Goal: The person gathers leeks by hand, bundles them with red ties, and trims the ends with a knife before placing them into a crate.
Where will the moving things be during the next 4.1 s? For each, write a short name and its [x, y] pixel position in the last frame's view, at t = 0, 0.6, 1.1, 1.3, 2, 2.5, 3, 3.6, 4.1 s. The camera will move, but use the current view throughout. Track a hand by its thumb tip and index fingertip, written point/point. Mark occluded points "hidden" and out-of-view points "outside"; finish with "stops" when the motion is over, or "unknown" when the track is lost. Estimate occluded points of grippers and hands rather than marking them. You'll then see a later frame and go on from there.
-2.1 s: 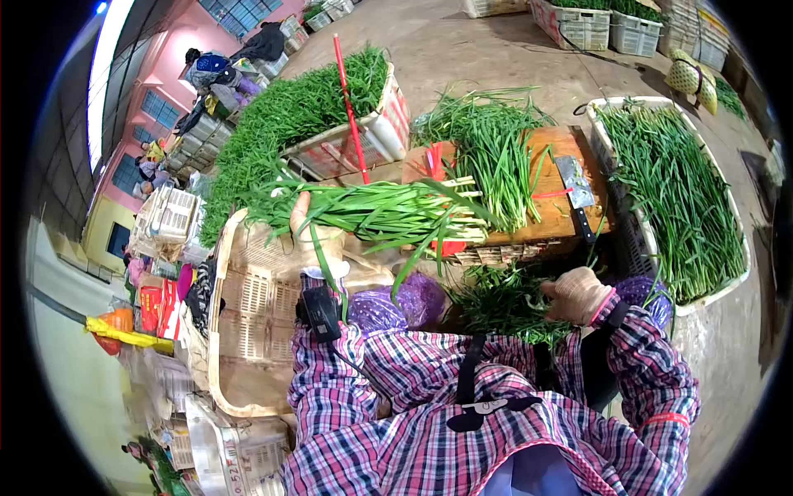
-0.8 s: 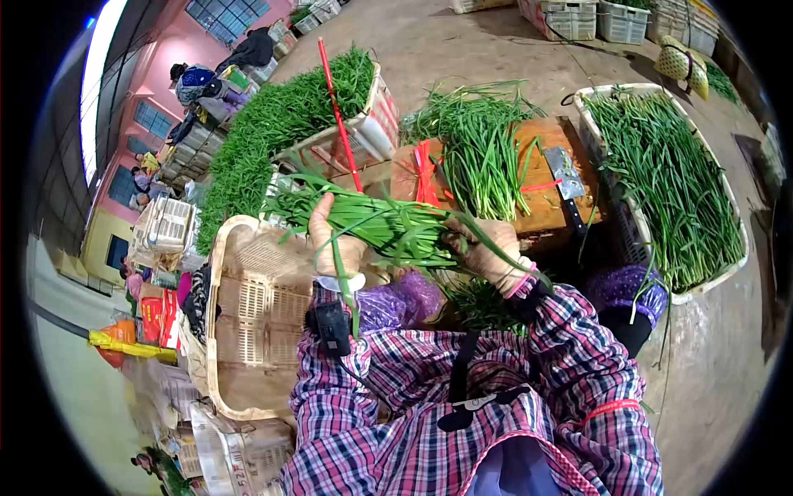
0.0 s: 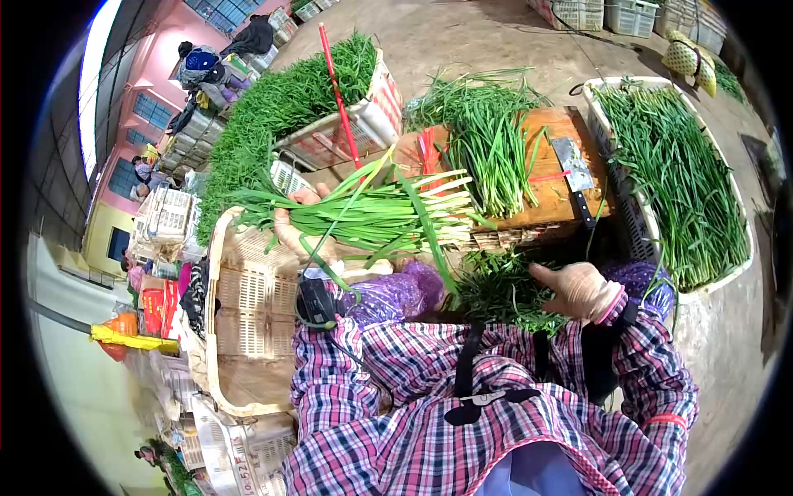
bunch of green leeks: [357, 217] [344, 226] [333, 233] [346, 232] [341, 234] [327, 238] [342, 233] [356, 229] [356, 230]
left hand: [282, 199]/[294, 199] [267, 204]/[281, 203] [254, 217]/[263, 226] [256, 223]/[267, 221] [265, 213]/[270, 224] [252, 214]/[257, 229] [262, 216]/[274, 219] [276, 203]/[281, 217] [275, 206]/[278, 215]
right hand: [548, 302]/[539, 270] [471, 269]/[467, 270] [487, 256]/[481, 250] [461, 237]/[452, 230] [479, 299]/[474, 272] [542, 285]/[536, 272] [457, 264]/[460, 260] [478, 237]/[463, 251] [480, 260]/[484, 274]

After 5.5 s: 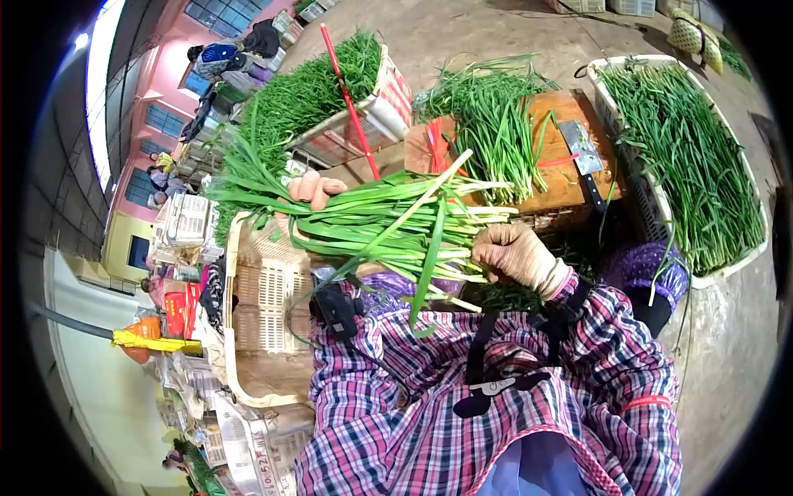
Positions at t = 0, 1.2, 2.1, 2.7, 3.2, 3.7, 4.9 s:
bunch of green leeks: [353, 221] [306, 218] [308, 238] [307, 249] [310, 236] [319, 244] [306, 229]
left hand: [284, 195]/[294, 203] [243, 214]/[250, 211] [249, 214]/[258, 220] [242, 220]/[257, 227] [265, 210]/[295, 221] [263, 215]/[282, 220] [251, 205]/[273, 211]
right hand: [474, 249]/[475, 255] [551, 117]/[555, 116] [509, 274]/[504, 264] [451, 209]/[457, 224] [455, 245]/[460, 241] [552, 295]/[558, 284] [555, 284]/[558, 272]

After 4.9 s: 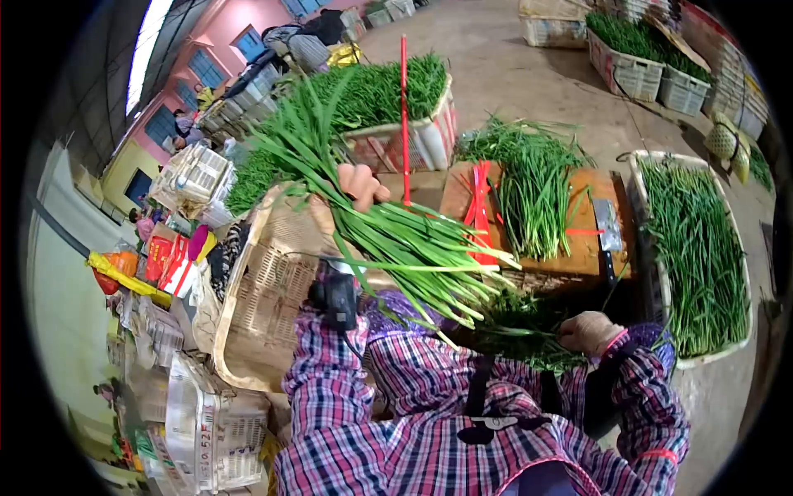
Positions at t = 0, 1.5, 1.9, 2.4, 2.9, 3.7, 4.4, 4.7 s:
bunch of green leeks: [369, 223] [382, 235] [396, 254] [412, 252] [463, 203] [613, 261] [579, 245] [580, 246]
left hand: [322, 179]/[340, 194] [339, 185]/[336, 197] [354, 188]/[345, 213] [347, 191]/[343, 212] [456, 112]/[467, 122] [603, 166]/[594, 165] [554, 266]/[569, 279] [560, 270]/[577, 285]
right hand: [562, 340]/[565, 329] [564, 329]/[559, 319] [506, 247]/[497, 225] [511, 296]/[514, 288] [545, 325]/[559, 208] [643, 241]/[614, 229] [604, 254]/[587, 260] [595, 294]/[583, 297]

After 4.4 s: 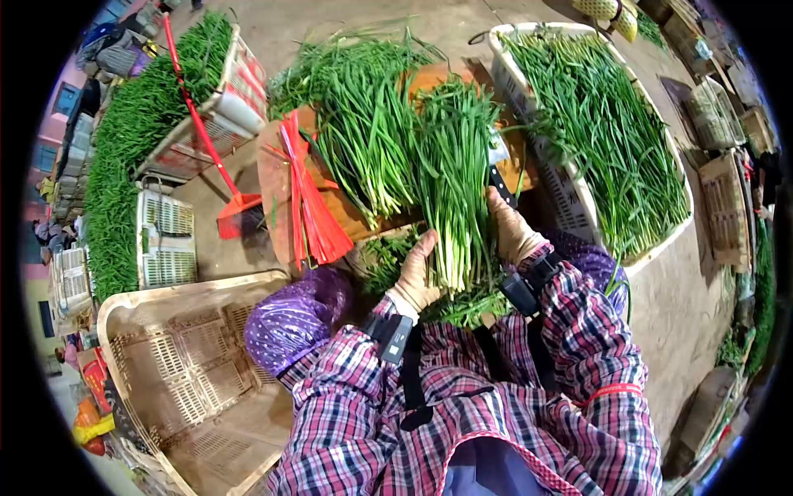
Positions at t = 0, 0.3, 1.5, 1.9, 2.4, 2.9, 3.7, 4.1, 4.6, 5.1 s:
bunch of green leeks: [454, 180] [456, 182] [460, 187] [455, 180] [457, 178] [455, 181] [459, 175] [441, 221] [368, 297] [349, 304]
left hand: [429, 228]/[456, 228] [440, 229]/[469, 233] [443, 235]/[464, 237] [442, 234]/[468, 241] [462, 254]/[473, 254] [461, 252]/[474, 250] [458, 258]/[461, 264] [404, 321]/[406, 313] [304, 403]/[301, 381] [288, 414]/[283, 401]
right hand: [494, 183]/[470, 189] [497, 235]/[482, 240] [476, 252]/[477, 253] [489, 257]/[501, 259] [473, 233]/[476, 237] [475, 233]/[474, 234] [435, 331]/[428, 316] [499, 285]/[506, 231] [553, 238]/[550, 233] [545, 266]/[540, 248]

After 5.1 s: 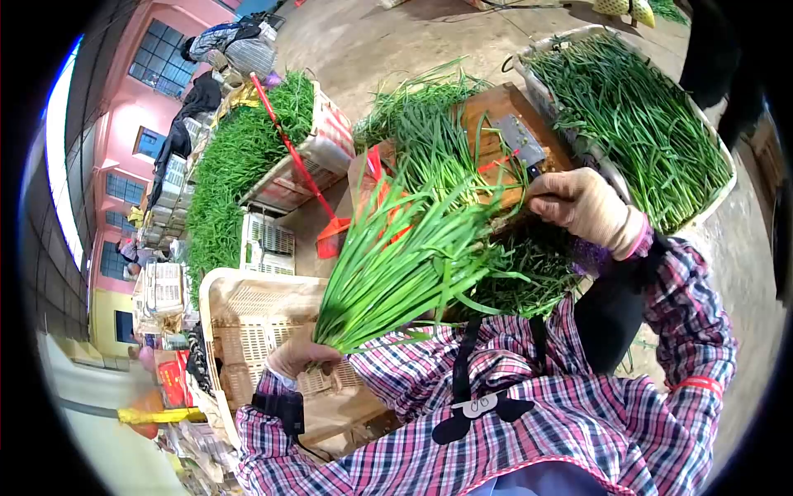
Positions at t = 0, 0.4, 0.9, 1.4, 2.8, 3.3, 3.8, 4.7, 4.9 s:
bunch of green leeks: [403, 267] [403, 281] [378, 284] [339, 293] [319, 297] [315, 299] [314, 292] [306, 274] [302, 272]
left hand: [340, 350]/[340, 343] [349, 363]/[356, 348] [333, 374]/[337, 367] [325, 391]/[328, 391] [312, 384]/[316, 372] [310, 382]/[321, 369] [307, 386]/[319, 370] [308, 370]/[317, 363] [308, 365]/[315, 371]
right hand: [535, 208]/[531, 196] [480, 221]/[483, 211] [459, 148]/[461, 141] [445, 35]/[452, 31] [373, 50]/[373, 49] [359, 38]/[343, 43] [341, 197]/[330, 187] [382, 222]/[386, 228] [406, 230]/[415, 237]

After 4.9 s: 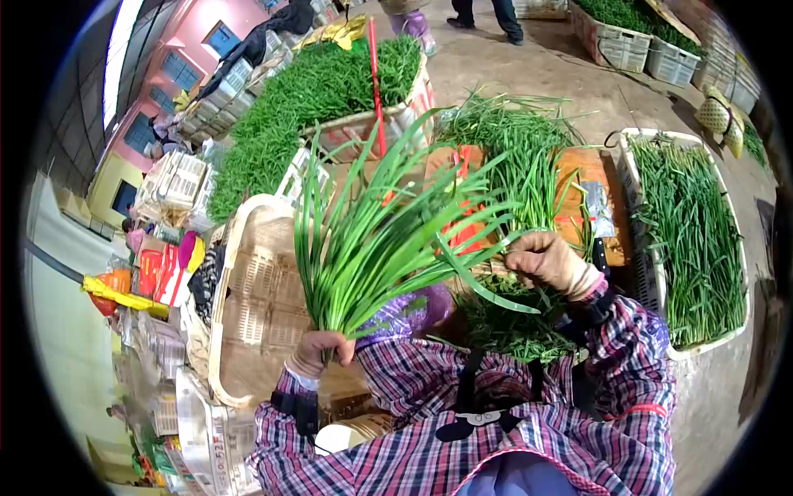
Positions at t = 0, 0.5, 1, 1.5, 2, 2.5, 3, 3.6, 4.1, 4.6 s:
bunch of green leeks: [372, 242] [378, 240] [396, 242] [409, 253] [416, 248] [445, 252] [490, 242] [512, 249] [521, 271] [512, 275]
left hand: [339, 336]/[343, 344] [359, 315]/[355, 334] [370, 350]/[369, 339] [378, 332]/[394, 324] [379, 343]/[384, 349] [399, 334]/[410, 315] [424, 317]/[427, 320] [429, 310]/[423, 323] [437, 333]/[435, 337] [442, 345]/[435, 345]
right hand: [509, 256]/[511, 264] [533, 278]/[533, 278] [555, 249]/[548, 240] [483, 283]/[478, 274] [463, 309]/[459, 300] [473, 316]/[476, 311] [675, 283]/[674, 277] [650, 441]/[660, 426] [639, 275]/[636, 261] [564, 288]/[560, 267]

